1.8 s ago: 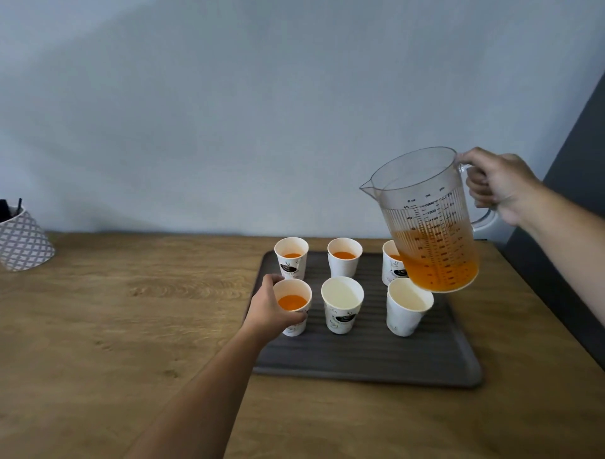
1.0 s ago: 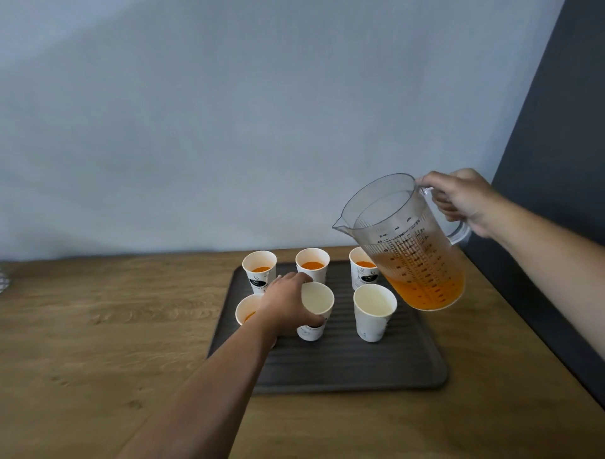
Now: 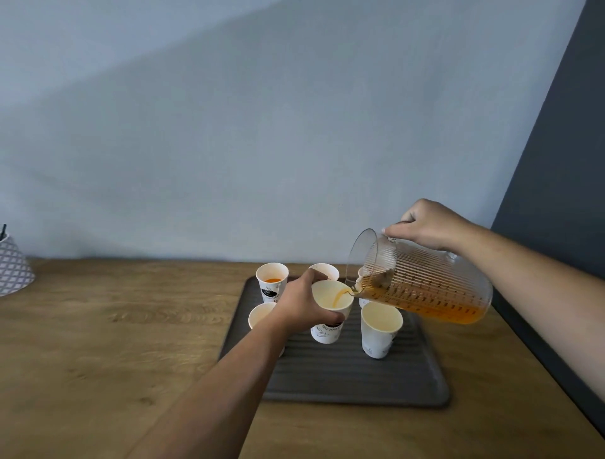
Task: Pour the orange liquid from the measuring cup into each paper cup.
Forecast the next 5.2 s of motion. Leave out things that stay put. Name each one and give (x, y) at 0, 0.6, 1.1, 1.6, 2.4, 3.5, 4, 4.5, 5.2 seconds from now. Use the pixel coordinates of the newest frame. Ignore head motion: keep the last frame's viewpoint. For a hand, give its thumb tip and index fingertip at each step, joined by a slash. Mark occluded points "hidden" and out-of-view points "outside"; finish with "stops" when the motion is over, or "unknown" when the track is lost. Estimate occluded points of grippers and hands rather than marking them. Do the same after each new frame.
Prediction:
clear measuring pitcher: (421, 278) (421, 277) (422, 276) (424, 276) (440, 289) (485, 304) (494, 304) (499, 302) (503, 301)
white printed paper cup: (330, 311) (327, 315) (327, 316) (328, 319) (332, 327) (325, 325) stops
white printed paper cup: (380, 330) (380, 330) (380, 330) (380, 330) (380, 330) (386, 329) (395, 325) (398, 331) (396, 330)
left hand: (342, 315)/(325, 277) (341, 321)/(324, 278) (342, 321)/(322, 278) (343, 323)/(323, 278) (347, 330)/(323, 290) (398, 338)/(380, 301) (409, 336)/(389, 290) (414, 342)/(391, 295) (412, 340)/(387, 293)
right hand: (380, 231)/(420, 228) (379, 231)/(419, 234) (381, 232)/(420, 239) (381, 230)/(412, 240) (451, 228)/(480, 246) (479, 246)/(514, 266) (455, 256)/(504, 261) (451, 259)/(496, 264) (453, 257)/(497, 263)

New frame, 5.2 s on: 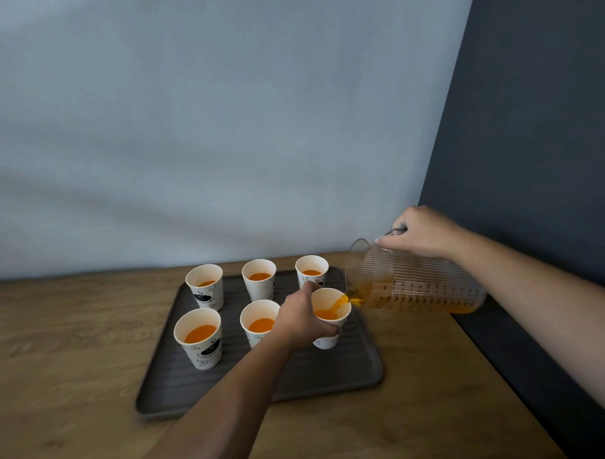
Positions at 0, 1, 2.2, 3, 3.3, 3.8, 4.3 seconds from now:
clear measuring pitcher: (416, 279) (416, 279) (408, 280) (401, 267) (400, 268) (400, 270) (396, 273)
left hand: (344, 326)/(320, 282) (343, 329)/(320, 285) (342, 328)/(317, 291) (343, 316)/(319, 284) (342, 316)/(319, 284) (343, 316)/(318, 283) (312, 284)/(292, 252)
right hand: (373, 241)/(409, 243) (373, 241)/(409, 243) (439, 228)/(453, 251) (434, 245)/(431, 261) (432, 250)/(428, 266) (434, 255)/(428, 269) (388, 231)/(398, 233)

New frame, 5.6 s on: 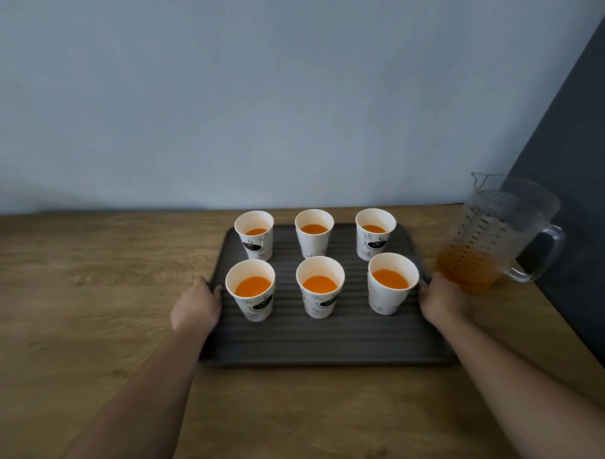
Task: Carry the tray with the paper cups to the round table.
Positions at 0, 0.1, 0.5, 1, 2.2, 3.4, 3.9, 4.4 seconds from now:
dark ribbed tray: (320, 295) (318, 296) (315, 299) (327, 334) outside hidden hidden hidden
white printed paper cup: (252, 290) (252, 290) (246, 294) (246, 314) outside hidden hidden hidden
white printed paper cup: (320, 287) (319, 287) (315, 291) (329, 322) outside hidden hidden hidden
white printed paper cup: (390, 283) (389, 284) (389, 287) (419, 332) hidden hidden hidden hidden
white printed paper cup: (255, 235) (255, 235) (250, 236) (262, 245) outside hidden hidden hidden
white printed paper cup: (314, 233) (313, 233) (310, 233) (331, 251) outside hidden hidden hidden
white printed paper cup: (374, 233) (373, 233) (371, 233) (405, 259) hidden hidden hidden hidden
left hand: (215, 285)/(204, 292) (212, 282)/(203, 292) (205, 284)/(200, 294) (206, 293)/(199, 302) outside unknown
right hand: (422, 277)/(430, 286) (424, 279)/(431, 286) (425, 281)/(429, 286) (467, 332)/(469, 336) unknown

